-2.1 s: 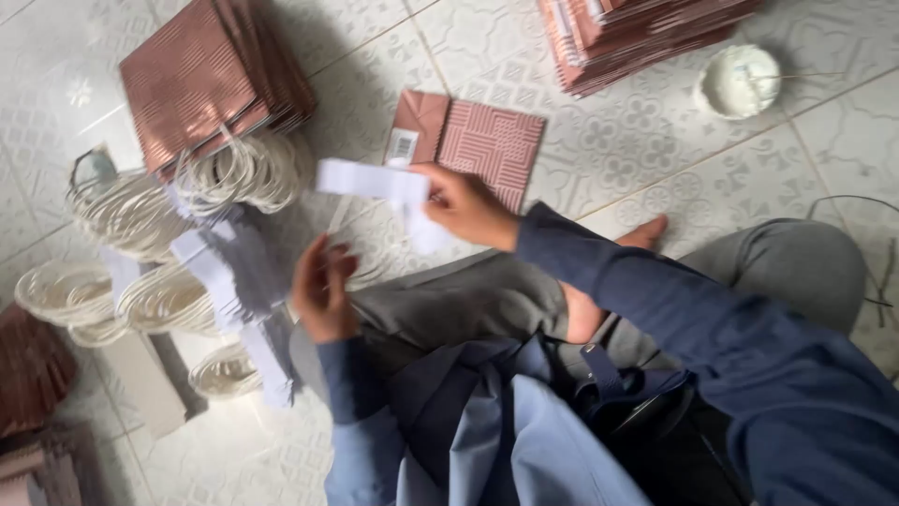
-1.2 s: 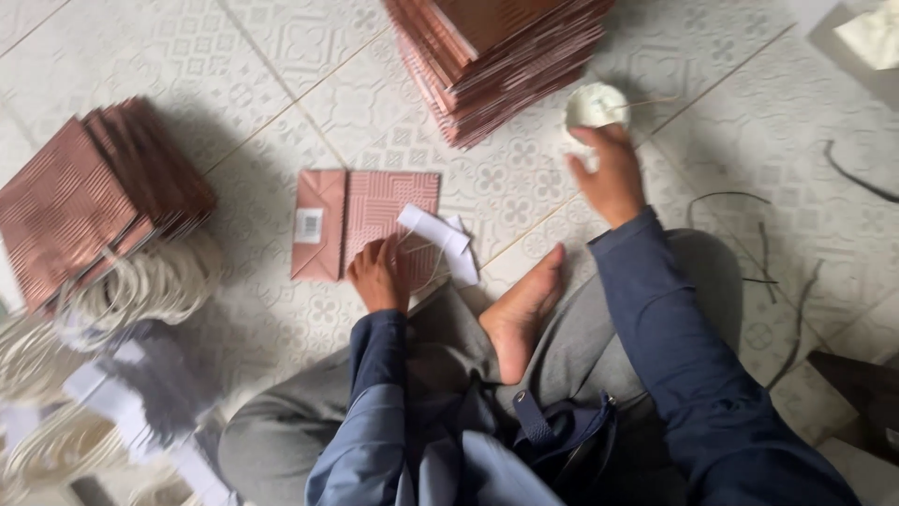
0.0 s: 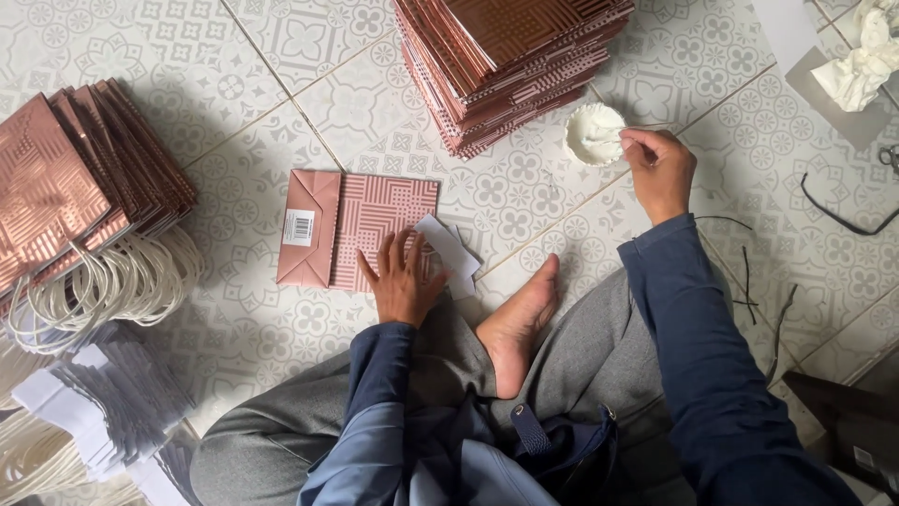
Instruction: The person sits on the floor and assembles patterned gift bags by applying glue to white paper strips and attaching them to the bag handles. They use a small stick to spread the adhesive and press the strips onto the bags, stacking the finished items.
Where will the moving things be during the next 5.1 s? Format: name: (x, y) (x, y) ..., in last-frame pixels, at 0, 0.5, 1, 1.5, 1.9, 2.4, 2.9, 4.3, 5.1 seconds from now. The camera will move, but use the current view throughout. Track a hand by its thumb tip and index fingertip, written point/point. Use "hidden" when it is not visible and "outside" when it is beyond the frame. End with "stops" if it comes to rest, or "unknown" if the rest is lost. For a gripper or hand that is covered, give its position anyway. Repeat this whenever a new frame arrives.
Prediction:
white cord handle with paper strip: (441, 253) (434, 253) (433, 252) (432, 253) (433, 254) (434, 251) (432, 251) (539, 182) (539, 182)
white cord handle with paper strip: (458, 282) (458, 282) (458, 282) (458, 282) (458, 282) (458, 282) (458, 282) (458, 282) (454, 257)
small glue stick: (618, 136) (603, 137) (447, 227) (450, 236) (450, 248) (446, 235) (472, 273) (615, 136) (612, 141)
left hand: (439, 271)/(421, 236) (448, 280)/(417, 236) (442, 283)/(417, 245) (442, 280)/(418, 243) (443, 281)/(419, 244) (444, 282)/(419, 244) (442, 280)/(417, 242) (515, 240)/(505, 196) (455, 306)/(432, 253)
right hand: (625, 143)/(622, 133) (638, 137)/(629, 131) (452, 219)/(445, 216) (450, 221)/(442, 219) (462, 255)/(451, 264) (453, 221)/(447, 229) (484, 271)/(477, 285) (635, 136)/(625, 134) (632, 135)/(627, 132)

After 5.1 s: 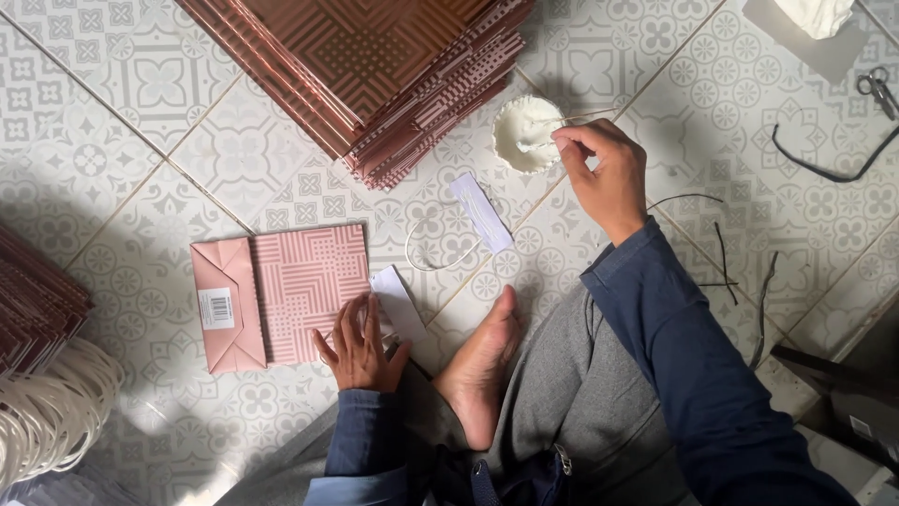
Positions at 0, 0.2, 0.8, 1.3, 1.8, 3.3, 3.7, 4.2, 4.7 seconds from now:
white cord handle with paper strip: (391, 309) (391, 307) (393, 304) (481, 294) (507, 261) (516, 255) (516, 254) (494, 246) (497, 249)
small glue stick: (545, 141) (546, 139) (558, 123) (568, 123) (563, 214) (531, 236) (539, 259) (535, 260) (517, 232)
left hand: (411, 346)/(371, 299) (401, 347)/(371, 300) (391, 336)/(367, 295) (483, 318)/(457, 277) (501, 284)/(486, 247) (505, 288)/(491, 245) (506, 285)/(493, 245) (491, 280)/(465, 239) (498, 281)/(472, 240)
right hand: (562, 140)/(556, 137) (561, 139)/(556, 136) (572, 133)/(564, 129) (612, 118)/(605, 112) (618, 190)/(606, 191) (562, 239)/(546, 244) (562, 245)/(545, 250) (576, 266)/(547, 280) (559, 243)/(532, 245)

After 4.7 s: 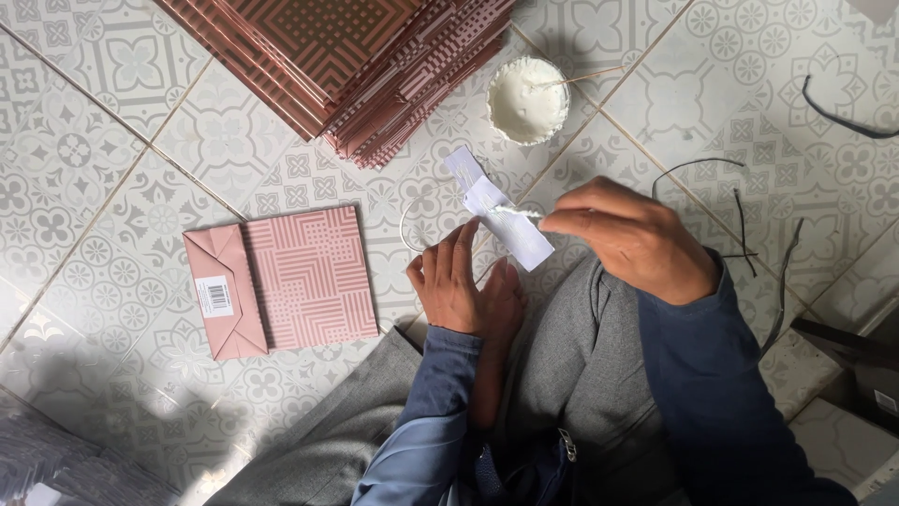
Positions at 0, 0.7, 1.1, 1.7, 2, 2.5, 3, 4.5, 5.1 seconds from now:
rose-gold patterned gift bag: (282, 281) (282, 281) (282, 281) (282, 281) (282, 281) (282, 281) (282, 281) (251, 281) (245, 281)
white cord handle with paper strip: (500, 231) (491, 238) (494, 251) (495, 258) (497, 259) (492, 261) (491, 263) (381, 312) (357, 270)
small glue stick: (521, 212) (558, 106) (546, 121) (564, 112) (565, 113) (565, 92) (570, 81) (553, 88) (553, 88)
left hand: (504, 262)/(475, 219) (491, 269)/(462, 231) (495, 281)/(465, 244) (495, 288)/(465, 252) (499, 291)/(469, 252) (496, 291)/(463, 255) (496, 294)/(460, 257) (320, 294)/(312, 287) (320, 296)/(315, 294)
right hand: (568, 222)/(537, 226) (585, 129)/(574, 115) (581, 142)/(559, 124) (584, 151)/(572, 118) (577, 154)/(577, 130) (587, 141)/(570, 103) (593, 137)/(588, 75) (392, 296)/(380, 288) (378, 257)/(366, 250)

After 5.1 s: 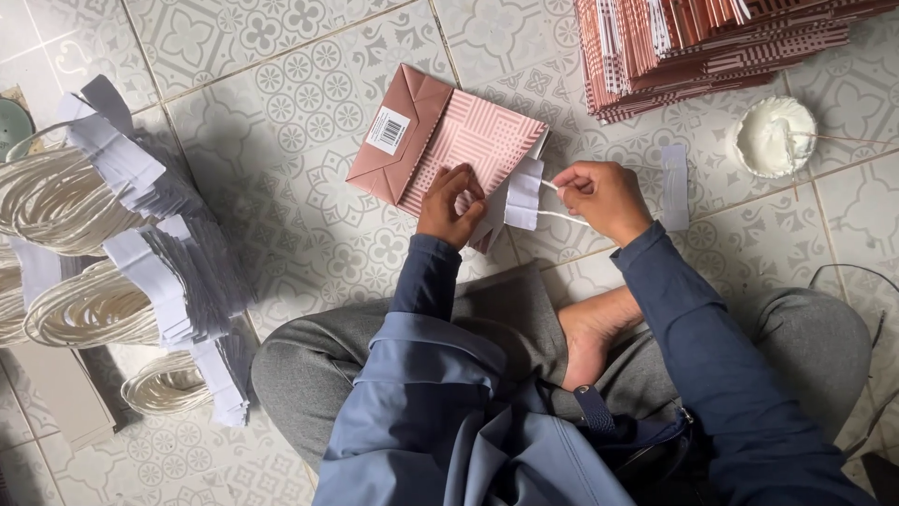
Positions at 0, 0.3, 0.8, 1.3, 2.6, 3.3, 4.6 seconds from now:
rose-gold patterned gift bag: (447, 152) (449, 154) (446, 152) (447, 150) (445, 150) (449, 152) (440, 134)
white cord handle with paper strip: (537, 198) (534, 200) (524, 224) (525, 228) (527, 234) (536, 238) (590, 193)
left hand: (486, 203)/(482, 199) (486, 207)/(483, 204) (484, 212)/(482, 206) (487, 213)/(482, 208) (490, 221)/(485, 199) (519, 192)/(530, 151) (410, 168)/(403, 134)
right hand: (564, 197)/(556, 186) (560, 184)/(552, 174) (539, 197)/(535, 189) (536, 198)/(533, 193) (535, 199)/(530, 195) (539, 199)/(531, 190) (503, 209)/(479, 199)

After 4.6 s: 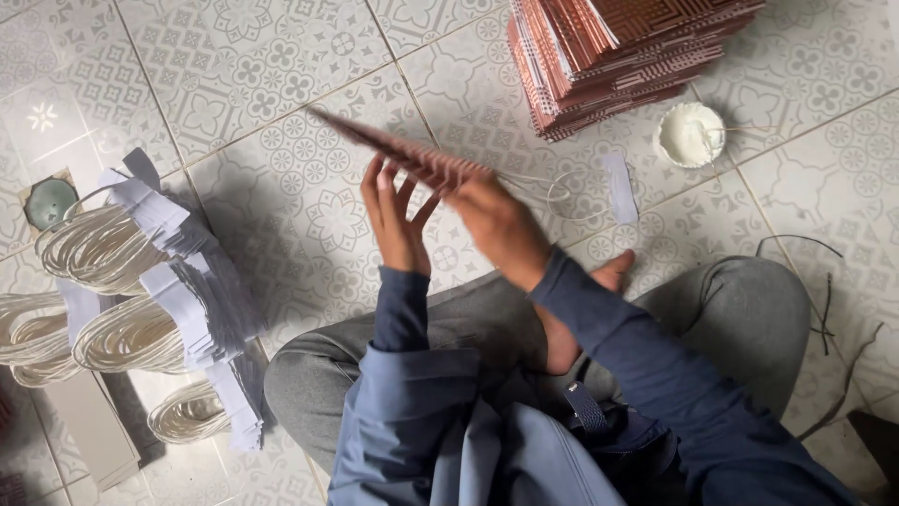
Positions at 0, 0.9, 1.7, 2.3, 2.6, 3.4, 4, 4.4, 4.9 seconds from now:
rose-gold patterned gift bag: (407, 155) (410, 187) stops
white cord handle with paper strip: (604, 191) (596, 195) (496, 229) (488, 220) (492, 232) (495, 233) (500, 233) (506, 232) (509, 220)
white cord handle with paper strip: (531, 184) (507, 201) (469, 187) (470, 186) (476, 192) (478, 194) (496, 200) (510, 211) (510, 206)
left hand: (381, 175)/(376, 155) (473, 232)/(468, 209) (450, 220)/(455, 189) (451, 217)/(458, 186) (454, 218)/(459, 187) (456, 221)/(461, 189) (465, 224)/(466, 194) (472, 232)/(466, 183) (487, 184)/(481, 155)
right hand: (462, 204)/(441, 197) (593, 198)/(599, 175) (522, 219)/(521, 214) (500, 183)/(497, 181) (499, 193)/(501, 194) (501, 195)/(503, 197) (501, 193)/(497, 193) (507, 192)/(501, 194) (502, 193)/(494, 191)

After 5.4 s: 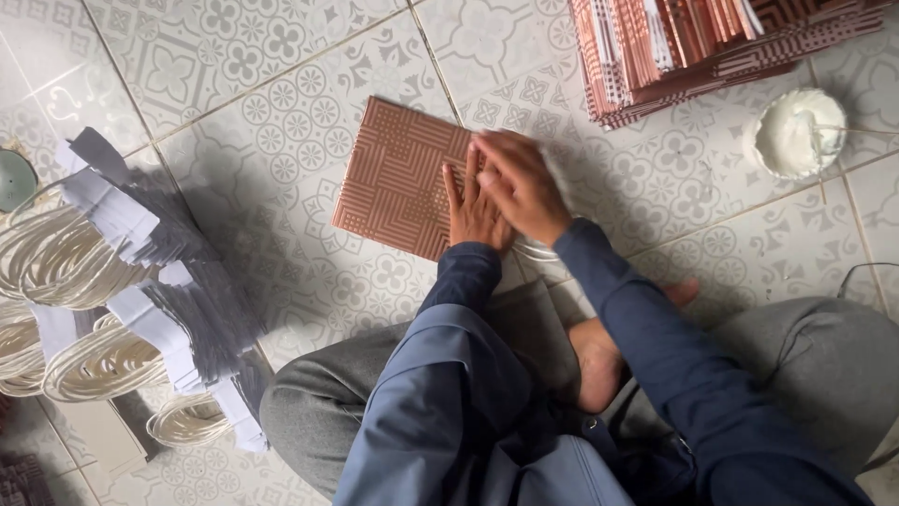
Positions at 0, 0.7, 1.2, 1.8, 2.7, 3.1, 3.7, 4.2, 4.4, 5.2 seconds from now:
rose-gold patterned gift bag: (419, 183) (419, 183) (419, 183) (397, 177) (194, 38) (201, 42) stops
white cord handle with paper strip: (537, 253) (537, 253) (537, 253) (489, 268) (262, 142) (259, 154) stops
white cord handle with paper strip: (535, 246) (535, 246) (535, 246) (491, 260) (261, 137) (257, 144) stops
rose-gold patterned gift bag: hidden hidden hidden hidden hidden outside outside outside outside (457, 233)
left hand: (521, 194)/(515, 151) (450, 201)/(427, 158) (474, 208)/(449, 175) (407, 237)/(361, 234) (187, 88)/(127, 71) (375, 20)/outside outside outside outside (400, 223)/(381, 209)
right hand: (481, 172)/(475, 138) (441, 193)/(430, 151) (439, 208)/(416, 175) (493, 178)/(481, 153) (276, 114)/(285, 49) (524, 157)/(536, 151) outside outside outside (423, 294)/(421, 298)

